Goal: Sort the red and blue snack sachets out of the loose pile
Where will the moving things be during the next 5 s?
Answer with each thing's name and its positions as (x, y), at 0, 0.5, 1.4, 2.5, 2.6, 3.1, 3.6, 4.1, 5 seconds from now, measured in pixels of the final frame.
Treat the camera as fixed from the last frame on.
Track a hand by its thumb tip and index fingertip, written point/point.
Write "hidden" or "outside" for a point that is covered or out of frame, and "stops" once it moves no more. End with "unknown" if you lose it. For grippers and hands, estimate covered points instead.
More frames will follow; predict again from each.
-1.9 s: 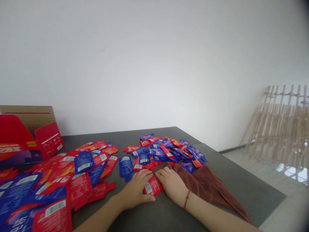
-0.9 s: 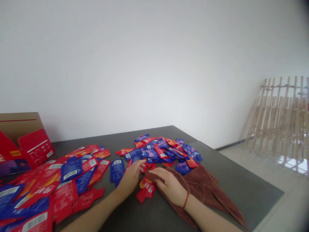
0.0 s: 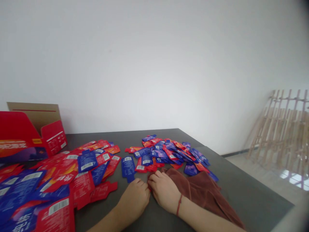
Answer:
brown cloth: (202, 192) (219, 193) (205, 190) (211, 192) (202, 189) (214, 190) stops
red snack sachet: (161, 185) (161, 186) (155, 183) (157, 184) (150, 185) (150, 185) (136, 180) (128, 179) (114, 177)
blue snack sachet: (128, 168) (128, 168) (128, 168) (128, 168) (128, 168) (128, 168) (128, 162) (116, 158) (119, 160)
left hand: (149, 193)/(148, 196) (151, 192)/(149, 198) (149, 193)/(148, 197) (149, 191)/(147, 196) (148, 192)/(146, 196) (175, 191)/(177, 180) (134, 181)/(139, 170) (121, 169)/(122, 163) (151, 158)/(144, 154)
right hand: (153, 187)/(151, 186) (174, 184)/(169, 179) (160, 203)/(154, 195) (163, 185)/(159, 183) (155, 192)/(151, 190) (171, 169)/(166, 170) (168, 174)/(163, 176) (167, 175)/(162, 179) (165, 172)/(159, 172)

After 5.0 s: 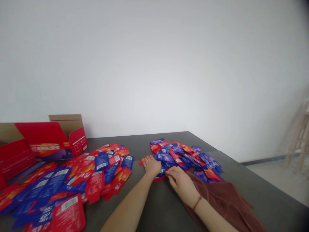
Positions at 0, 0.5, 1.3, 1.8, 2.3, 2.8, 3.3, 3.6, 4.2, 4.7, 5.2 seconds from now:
brown cloth: (223, 201) (220, 202) (228, 204) (234, 208) (233, 208) (231, 205) (222, 207) (217, 205) (224, 206) (234, 207) (235, 206)
blue snack sachet: (154, 163) (154, 163) (161, 167) (165, 198) (163, 194) (163, 195) (160, 193) (158, 191) (164, 189) (168, 188) (168, 188)
left hand: (158, 161)/(152, 157) (151, 167)/(153, 160) (159, 176)/(159, 177) (162, 200)/(166, 192) (153, 198)/(153, 196) (153, 189)/(154, 193) (156, 186)/(158, 189) (154, 188)/(160, 185) (160, 194)/(161, 196) stops
right hand: (170, 176)/(164, 176) (166, 177)/(162, 179) (174, 169)/(169, 169) (178, 167)/(173, 166) (176, 185)/(172, 183) (177, 193)/(171, 190) (169, 200)/(164, 196) (165, 200)/(161, 196) (173, 194)/(169, 192) (179, 184)/(175, 186) (183, 193)/(175, 190)

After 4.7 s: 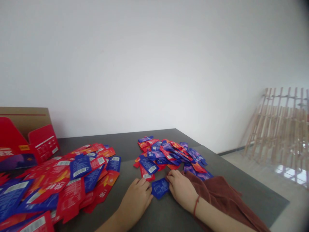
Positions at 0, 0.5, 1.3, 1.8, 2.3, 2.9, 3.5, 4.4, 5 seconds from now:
brown cloth: (219, 197) (220, 196) (219, 197) (211, 194) (217, 197) (211, 197) (220, 198) (218, 199) (217, 192)
left hand: (151, 195)/(151, 195) (151, 197)/(152, 196) (151, 197)/(153, 196) (147, 197)/(153, 192) (145, 195)/(153, 192) (147, 195)/(153, 193) (151, 197)/(153, 192) (149, 196)/(151, 193) (147, 196)/(151, 195)
right hand: (170, 182)/(166, 184) (174, 190)/(167, 188) (173, 198)/(166, 196) (164, 199)/(160, 199) (169, 186)/(164, 185) (163, 195)/(155, 189) (173, 199)/(161, 192) (176, 190)/(166, 175) (181, 197)/(166, 185)

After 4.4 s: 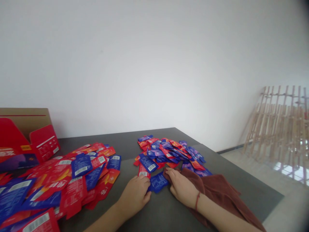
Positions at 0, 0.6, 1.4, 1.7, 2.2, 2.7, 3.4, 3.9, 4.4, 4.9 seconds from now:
brown cloth: (216, 195) (215, 188) (213, 189) (210, 187) (209, 188) (205, 190) (217, 191) (203, 190) (200, 190) (212, 191)
blue snack sachet: (158, 182) (159, 181) (155, 180) (157, 186) (156, 186) (153, 186) (161, 183) (152, 188) (149, 189) (156, 186)
left hand: (149, 193)/(151, 190) (148, 193)/(151, 192) (149, 182)/(149, 188) (147, 184)/(148, 189) (145, 186)/(147, 183) (145, 186)/(147, 183) (148, 186)/(153, 182) stops
right hand: (175, 186)/(166, 173) (180, 193)/(165, 182) (178, 185)/(162, 173) (169, 182)/(157, 175) (163, 194)/(158, 193) (159, 191)/(155, 188) (172, 177)/(167, 174) (159, 191)/(153, 187) (154, 190)/(150, 185) (165, 187)/(158, 183)

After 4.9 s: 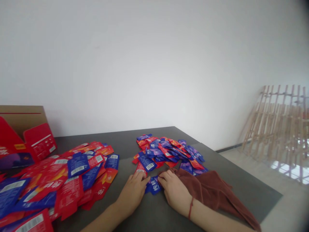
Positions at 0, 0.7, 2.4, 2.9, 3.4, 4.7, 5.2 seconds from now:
brown cloth: (211, 191) (196, 189) (204, 189) (210, 198) (216, 200) (211, 192) (213, 191)
blue snack sachet: (154, 186) hidden hidden (149, 183) (154, 186) (75, 169) (104, 194)
blue snack sachet: (147, 163) (147, 163) (147, 163) (147, 163) (147, 163) (147, 163) (151, 168)
red snack sachet: (141, 169) (141, 169) (141, 169) (141, 169) (141, 169) (141, 169) (140, 176)
right hand: (163, 186)/(156, 183) (149, 203)/(141, 201) (159, 173)/(159, 171) (158, 187)/(160, 185) (168, 183)/(161, 183) (167, 182)/(158, 181) (168, 177)/(159, 173)

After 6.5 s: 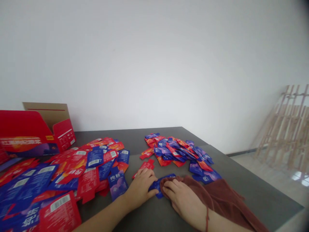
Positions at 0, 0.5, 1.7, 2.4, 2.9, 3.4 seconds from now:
brown cloth: (222, 199) (222, 199) (214, 194) (222, 200) (229, 201) (229, 200)
blue snack sachet: (163, 183) (163, 179) (158, 180) (162, 180) (165, 178) (166, 179)
left hand: (157, 193)/(159, 183) (154, 186)/(156, 187) (153, 187)/(153, 192) stops
right hand: (171, 197)/(162, 191) (172, 187)/(165, 184) (164, 185)/(161, 186) (170, 180)/(166, 178) (180, 188)/(171, 182) (181, 186)/(172, 181)

